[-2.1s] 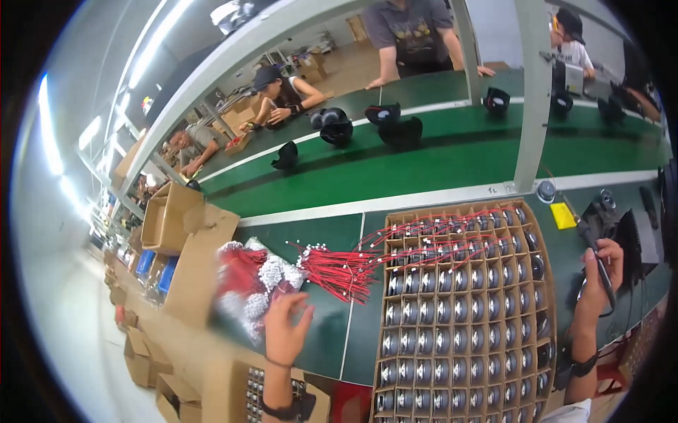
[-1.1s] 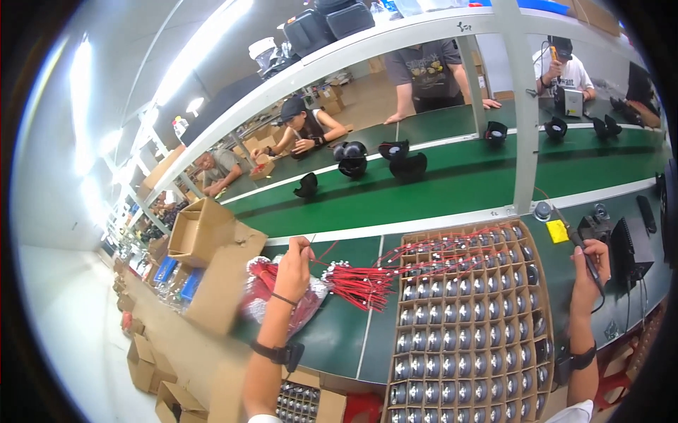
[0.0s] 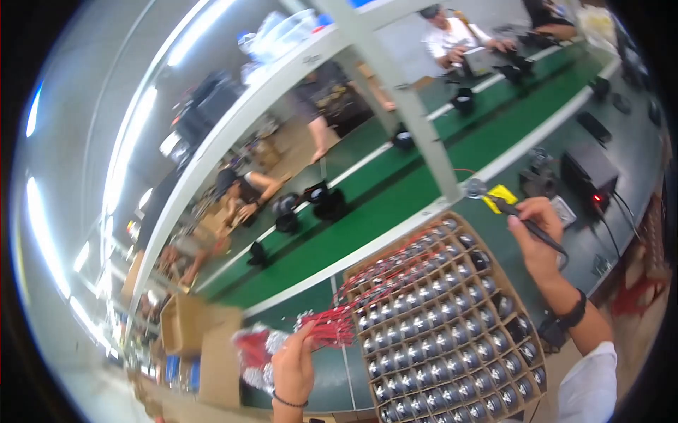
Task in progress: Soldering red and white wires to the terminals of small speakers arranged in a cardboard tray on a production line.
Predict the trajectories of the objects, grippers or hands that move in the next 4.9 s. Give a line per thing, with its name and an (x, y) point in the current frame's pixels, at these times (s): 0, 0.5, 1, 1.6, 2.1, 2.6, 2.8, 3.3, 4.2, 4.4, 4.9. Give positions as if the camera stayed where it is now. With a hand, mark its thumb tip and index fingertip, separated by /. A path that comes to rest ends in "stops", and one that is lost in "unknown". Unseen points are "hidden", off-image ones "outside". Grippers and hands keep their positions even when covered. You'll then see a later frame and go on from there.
red and black wire lead: (316, 325) (423, 276) (475, 245) (468, 243) (472, 243) (441, 252) hidden hidden hidden hidden hidden
left hand: (313, 339)/(315, 325) (415, 293)/(426, 279) (458, 246)/(468, 241) (452, 240)/(464, 239) (462, 242)/(467, 242) (427, 254)/(437, 248) (439, 300)/(446, 288) (465, 289)/(463, 281) (454, 273)/(452, 267) (452, 274)/(451, 267) (447, 267)/(447, 260)
right hand: (513, 221)/(523, 219) (513, 225)/(523, 222) (517, 224)/(526, 221) (516, 226)/(526, 221) (515, 225)/(524, 221) (519, 224)/(530, 221) (521, 225)/(532, 222) (526, 219)/(537, 217) (519, 230)/(533, 220) (519, 237)/(531, 226) (516, 239)/(529, 227)

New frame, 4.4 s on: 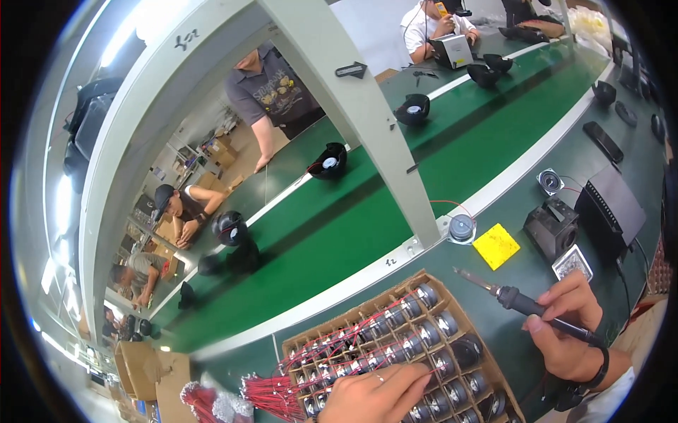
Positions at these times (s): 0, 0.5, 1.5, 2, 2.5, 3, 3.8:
black soldering iron: (535, 310) (533, 320) (515, 336) (507, 343) stops
left hand: (427, 385)/(425, 376) (420, 378)/(419, 369) (421, 339)/(425, 329) stops
right hand: (527, 325)/(548, 313) (524, 332)/(546, 319) (507, 352)/(533, 338) (499, 364)/(522, 350) (494, 370)/(517, 354) stops

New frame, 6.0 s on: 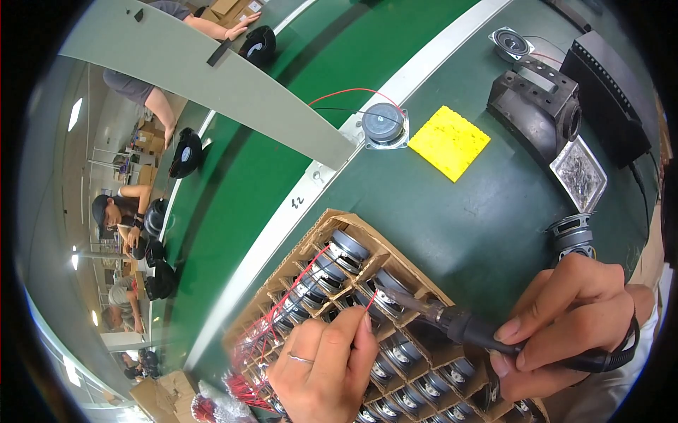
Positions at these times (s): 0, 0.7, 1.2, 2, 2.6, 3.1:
right hand: (484, 372)/(511, 366) (489, 367)/(518, 364) (481, 364)/(503, 361) (485, 364)/(508, 357) (484, 362)/(509, 354) (486, 358)/(514, 353)

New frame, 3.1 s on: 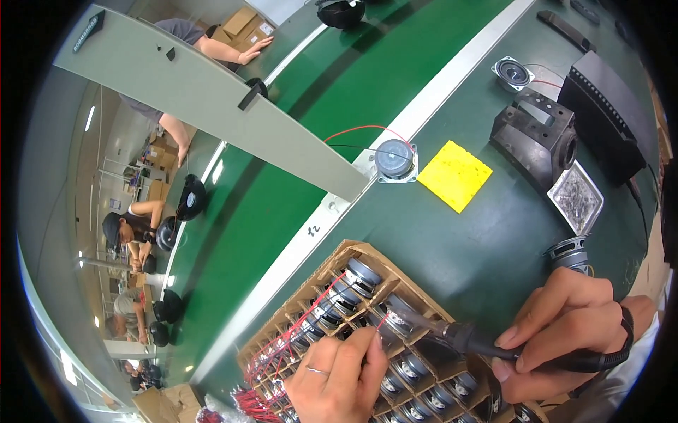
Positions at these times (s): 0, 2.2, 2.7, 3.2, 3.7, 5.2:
right hand: (489, 371)/(515, 365) (479, 385)/(507, 374) (481, 380)/(507, 374) (482, 387)/(505, 374) (484, 383)/(505, 373) (487, 374)/(509, 368)

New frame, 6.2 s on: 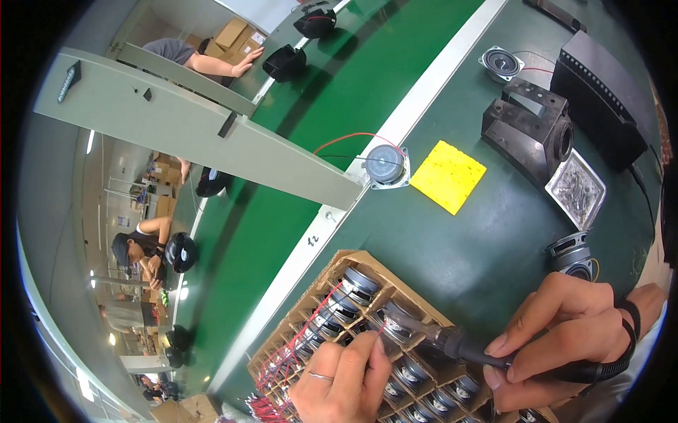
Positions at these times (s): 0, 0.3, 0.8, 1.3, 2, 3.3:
black soldering iron: (483, 351) (480, 352) (481, 350) (483, 348) (493, 343) (498, 373)
red and black wire lead: (381, 329) (377, 333) (379, 332) (370, 337) (368, 350) (413, 328)
left hand: (375, 346)/(376, 333) (374, 348)/(373, 336) (375, 348)/(374, 337) (384, 370)/(357, 344) (365, 372)/(370, 362) (376, 356)/(377, 346)
right hand: (482, 380)/(502, 375) (480, 381)/(499, 376) (476, 386)/(500, 376) (485, 379)/(506, 371) (489, 380)/(514, 370) (595, 365)/(606, 361)

